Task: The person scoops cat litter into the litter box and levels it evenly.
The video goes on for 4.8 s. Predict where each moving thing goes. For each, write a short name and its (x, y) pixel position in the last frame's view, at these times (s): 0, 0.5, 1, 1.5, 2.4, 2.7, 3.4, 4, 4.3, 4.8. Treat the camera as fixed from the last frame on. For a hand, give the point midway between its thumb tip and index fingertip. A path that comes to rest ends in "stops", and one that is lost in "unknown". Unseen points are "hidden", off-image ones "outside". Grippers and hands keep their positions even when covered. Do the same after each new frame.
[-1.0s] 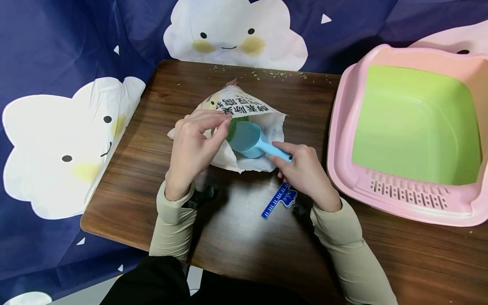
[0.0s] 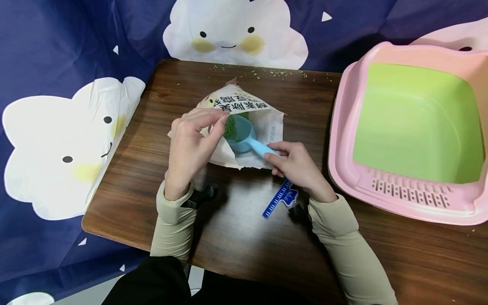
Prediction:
light blue plastic scoop: (245, 137) (236, 131) (234, 131) (230, 129) (233, 131) (236, 130) (246, 134) (259, 136) (268, 140) (290, 137)
left hand: (232, 117) (231, 113) (230, 112) (225, 110) (222, 111) (221, 109) (220, 109) stops
right hand: (270, 152) (255, 145) (251, 144) (247, 141) (249, 147) (254, 149) (268, 152) (293, 151) (305, 154) (334, 158)

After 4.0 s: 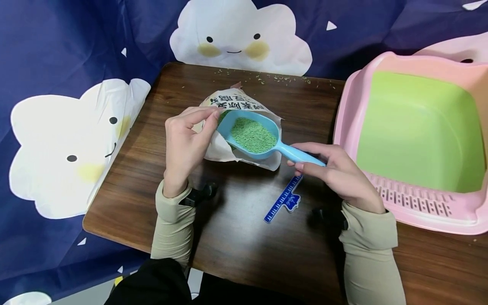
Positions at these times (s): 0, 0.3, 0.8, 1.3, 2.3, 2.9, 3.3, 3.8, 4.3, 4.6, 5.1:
light blue plastic scoop: (264, 140) (273, 144) (295, 142) (347, 125) (434, 110) (427, 125) (420, 126) (417, 127) (416, 129) (419, 130) (429, 129)
right hand: (297, 156) (310, 159) (339, 163) (398, 153) (464, 141) (448, 144) (443, 142) (434, 145) (435, 148) (439, 149) (445, 148)

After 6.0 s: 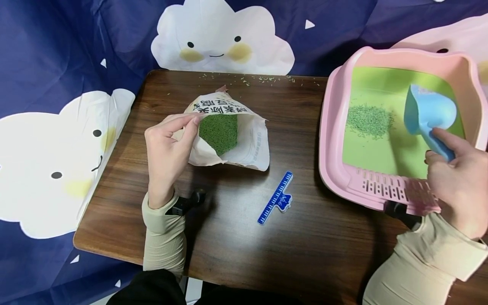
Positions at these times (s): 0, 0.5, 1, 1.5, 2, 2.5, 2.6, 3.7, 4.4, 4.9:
light blue plastic scoop: (429, 119) (427, 106) (380, 112) (328, 141) (264, 152) (249, 149) (248, 149) (237, 141) (228, 139) (227, 139)
right hand: (439, 140) (447, 133) (433, 141) (383, 157) (302, 159) (271, 159) (268, 158) (251, 148) (244, 146) (239, 149)

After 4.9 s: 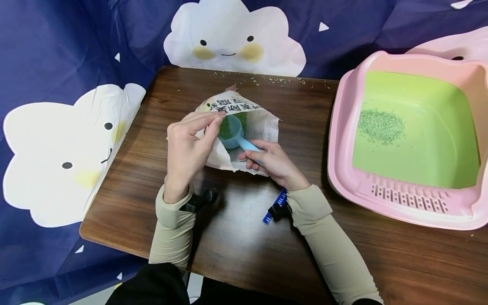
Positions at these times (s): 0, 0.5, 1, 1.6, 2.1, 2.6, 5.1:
light blue plastic scoop: (236, 137) (237, 132) (240, 133) (243, 133) (247, 136) (255, 143) hidden
right hand: (248, 149) (252, 145) (260, 144) (266, 143) (273, 147) (291, 155) unknown

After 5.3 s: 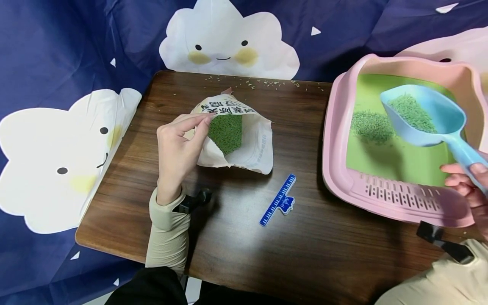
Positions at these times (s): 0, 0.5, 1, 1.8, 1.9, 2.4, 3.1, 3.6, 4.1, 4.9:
light blue plastic scoop: (438, 125) (414, 136) (399, 143) (397, 149) (397, 149) (407, 150) (424, 148) (435, 142) (445, 125) (424, 115)
right hand: (464, 163) (443, 160) (429, 161) (424, 166) (423, 166) (431, 163) (448, 161) (458, 161) (467, 161) (457, 151)

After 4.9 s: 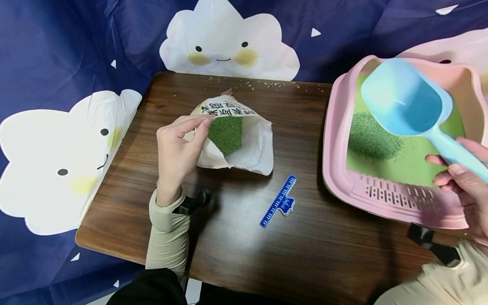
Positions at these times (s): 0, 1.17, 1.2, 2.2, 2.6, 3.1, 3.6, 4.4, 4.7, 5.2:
light blue plastic scoop: (424, 116) (335, 149) (331, 150) (260, 151) (253, 149) (250, 147) (243, 142) (235, 139) stops
right hand: (457, 153) (386, 170) (383, 171) (278, 158) (266, 155) (262, 156) (257, 148) (252, 146) (250, 145) (247, 158)

